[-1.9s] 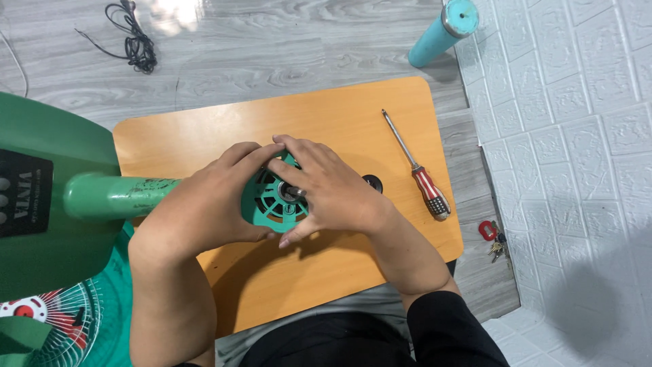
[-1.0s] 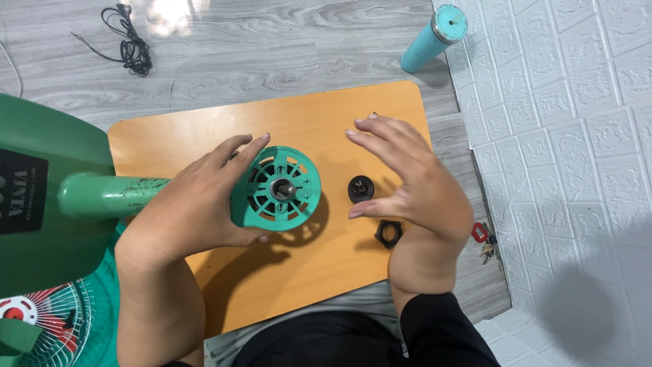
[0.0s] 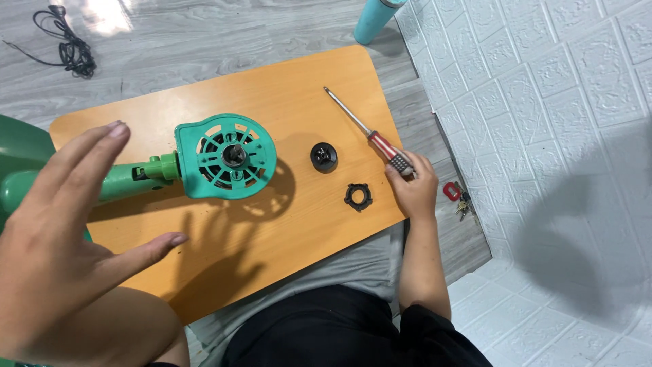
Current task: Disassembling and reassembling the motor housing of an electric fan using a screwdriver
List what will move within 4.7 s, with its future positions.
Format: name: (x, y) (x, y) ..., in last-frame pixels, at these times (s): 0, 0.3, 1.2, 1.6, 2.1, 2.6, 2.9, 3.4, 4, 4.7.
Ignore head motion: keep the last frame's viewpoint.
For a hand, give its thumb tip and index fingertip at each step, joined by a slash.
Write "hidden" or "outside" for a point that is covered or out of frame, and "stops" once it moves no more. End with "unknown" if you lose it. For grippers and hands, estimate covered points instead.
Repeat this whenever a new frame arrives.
screwdriver with stars-and-stripes handle: (373, 136) (403, 146) (386, 173) (401, 176) (441, 214) (444, 229) (456, 233) (447, 243) (443, 246) (432, 250)
small metal screw: hidden hidden hidden (320, 154) (314, 201) (314, 228) (303, 206) (299, 215) (296, 221) (225, 196)
left hand: (174, 237)/(123, 129) (163, 233)/(117, 134) (192, 244)/(176, 152) (204, 243)/(192, 162) (299, 238)/(294, 192) (302, 232)/(304, 220) (294, 219)/(294, 207) (292, 219)/(286, 213) (289, 227)/(283, 220) (222, 207)/(215, 196)
right hand: (386, 168)/(399, 152) (431, 168)/(445, 150) (429, 188)/(445, 174) (455, 193)/(470, 177) (520, 235)/(527, 205) (520, 247)/(529, 215) (537, 253)/(540, 221) (530, 271)/(539, 238) (529, 278)/(534, 243) (586, 346)/(592, 276)

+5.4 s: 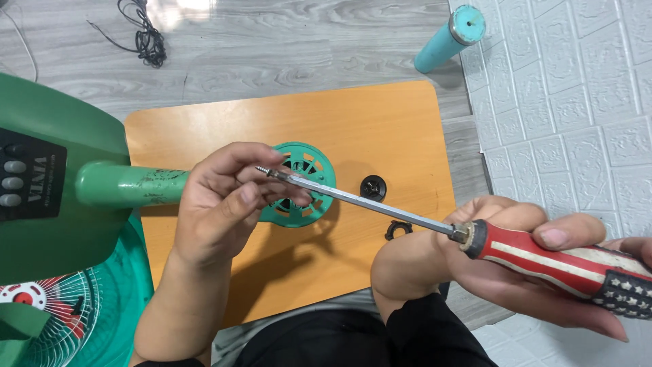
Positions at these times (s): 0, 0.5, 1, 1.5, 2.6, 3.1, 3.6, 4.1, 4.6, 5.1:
screwdriver with stars-and-stripes handle: (469, 236) (486, 203) (429, 169) (397, 160) (368, 157) (353, 162) (328, 150) (325, 140) stops
small metal screw: (264, 170) (314, 175) (310, 167) (295, 155) (291, 136) (291, 134) (280, 148) (282, 166) (281, 172) (276, 176)
left hand: (252, 194)/(271, 157) (268, 201)/(257, 121) (277, 219)/(277, 129) (274, 210)/(276, 133) (273, 205)/(282, 128) (280, 209)/(287, 133) stops
right hand: (611, 354)/(642, 252) (631, 288)/(644, 186) (570, 207)/(579, 124) (519, 196)/(523, 113) (452, 231)/(418, 146) (429, 256)/(405, 167) (398, 177)/(429, 128) (375, 138)/(419, 58) (368, 148)/(415, 60) (342, 132)/(442, 40)

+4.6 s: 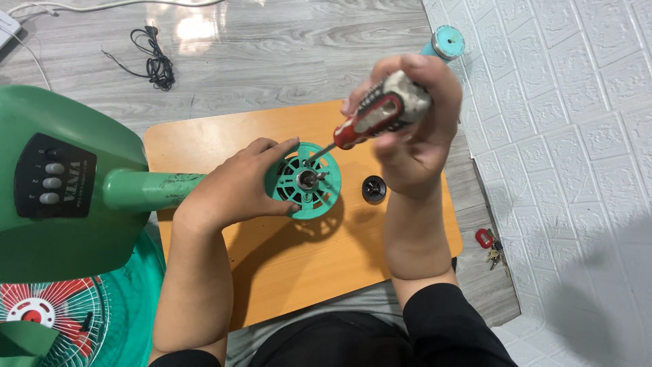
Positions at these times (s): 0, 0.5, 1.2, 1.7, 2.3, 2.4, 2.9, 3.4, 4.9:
screwdriver with stars-and-stripes handle: (343, 138) (346, 134) (340, 133) (335, 143) (339, 142) (338, 137) (343, 142) (350, 145) (333, 147)
left hand: (289, 212)/(295, 141) (289, 212)/(295, 141) (293, 225)/(293, 138) stops
right hand: (377, 140)/(413, 68) (356, 128)/(432, 54) (386, 114)/(406, 51) (384, 131)/(392, 72) (377, 131)/(402, 66) (394, 126)/(405, 61) (393, 122)/(408, 66) (385, 137)/(416, 61) (343, 122)/(371, 84)

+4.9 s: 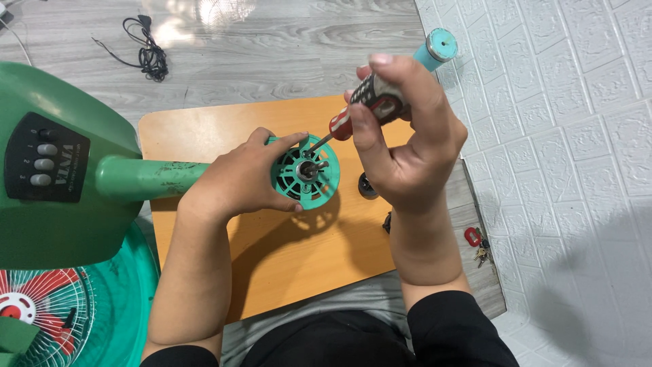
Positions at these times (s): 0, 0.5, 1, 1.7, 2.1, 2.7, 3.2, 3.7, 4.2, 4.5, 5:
screwdriver with stars-and-stripes handle: (339, 128) (361, 127) (443, 157) (405, 128) (397, 127) (394, 128) (396, 128) (424, 129) (497, 158) (511, 180) (519, 193)
small metal screw: (307, 154) (309, 153) (321, 147) stops
small metal screw: hidden hidden hidden hidden hidden hidden hidden (379, 159) (362, 175) (356, 213) (375, 218)
left hand: (292, 216)/(302, 135) (289, 214)/(301, 136) (279, 216)/(292, 137) (271, 219)/(279, 141) (270, 222)/(276, 130) (263, 219)/(268, 120) (264, 216)/(263, 116) (297, 200)/(294, 151) (358, 206)/(351, 203) (380, 226)/(367, 185) (369, 219)/(364, 211)
right hand: (349, 106)/(379, 66) (371, 106)/(461, 67) (458, 124)/(537, 93) (390, 104)/(426, 62) (380, 106)/(410, 63) (377, 107)/(403, 65) (379, 106)/(408, 63) (431, 107)/(489, 66) (559, 142)/(597, 123) (615, 174)/(604, 142) (622, 190)/(614, 152)

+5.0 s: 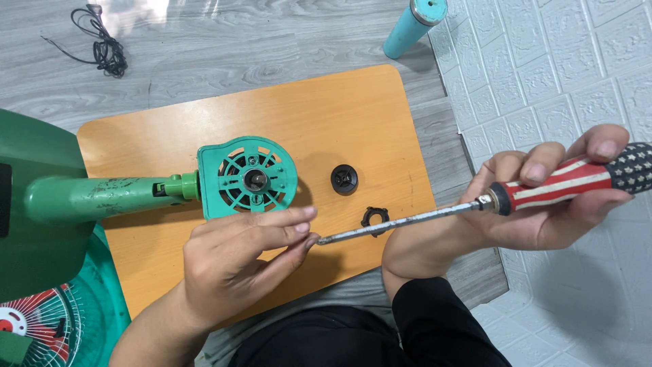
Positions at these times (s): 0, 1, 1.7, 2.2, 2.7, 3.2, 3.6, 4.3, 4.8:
screwdriver with stars-and-stripes handle: (493, 200) (477, 212) (434, 178) (449, 182) (412, 174) (344, 176) (333, 192) (318, 220) (315, 219)
small metal screw: (316, 241) (302, 240) (269, 213) (281, 224) (275, 217) (260, 199) (253, 198) stops
left hand: (312, 241)/(300, 235) (309, 248)/(294, 238) (267, 213)/(264, 214) (296, 225)/(272, 220) (258, 253)/(246, 132) (249, 237)/(252, 133) (237, 231)/(255, 137) (237, 231)/(256, 134) (237, 229)/(259, 133)
right hand: (617, 199)/(608, 150) (599, 221)/(598, 180) (536, 178)/(624, 127) (550, 170)/(628, 127) (490, 155)/(594, 112) (391, 163)/(485, 115) (374, 194)/(469, 161) (358, 279)/(452, 258) (388, 280)/(417, 232)

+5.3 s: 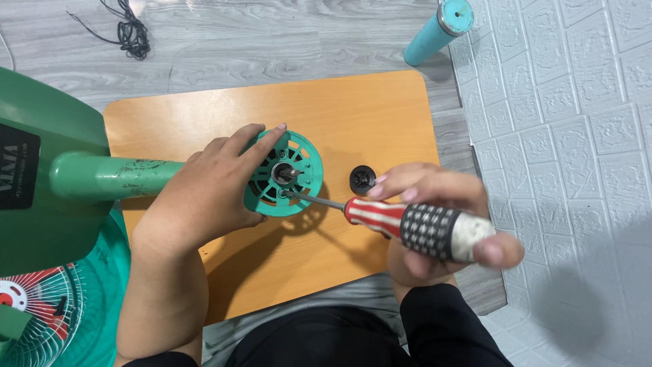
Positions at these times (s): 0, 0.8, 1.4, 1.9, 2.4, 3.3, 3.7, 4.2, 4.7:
screwdriver with stars-and-stripes handle: (350, 210) (357, 203) (361, 198) (358, 196) (357, 191) (351, 201) (354, 194) (392, 196) (442, 135)
left hand: (253, 223)/(280, 127) (254, 225)/(278, 125) (255, 224)/(279, 125) (268, 239)/(278, 133) (269, 226)/(283, 143) (274, 222)/(285, 142) (273, 207)/(284, 144) (271, 191)/(283, 150) (263, 187)/(274, 152)
right hand: (411, 268)/(465, 247) (433, 255)/(496, 211) (450, 249)/(489, 192) (441, 234)/(497, 208) (433, 237)/(494, 182) (413, 238)/(477, 223) (418, 230)/(489, 194) (483, 218)/(563, 173) (454, 73)/(486, 34)

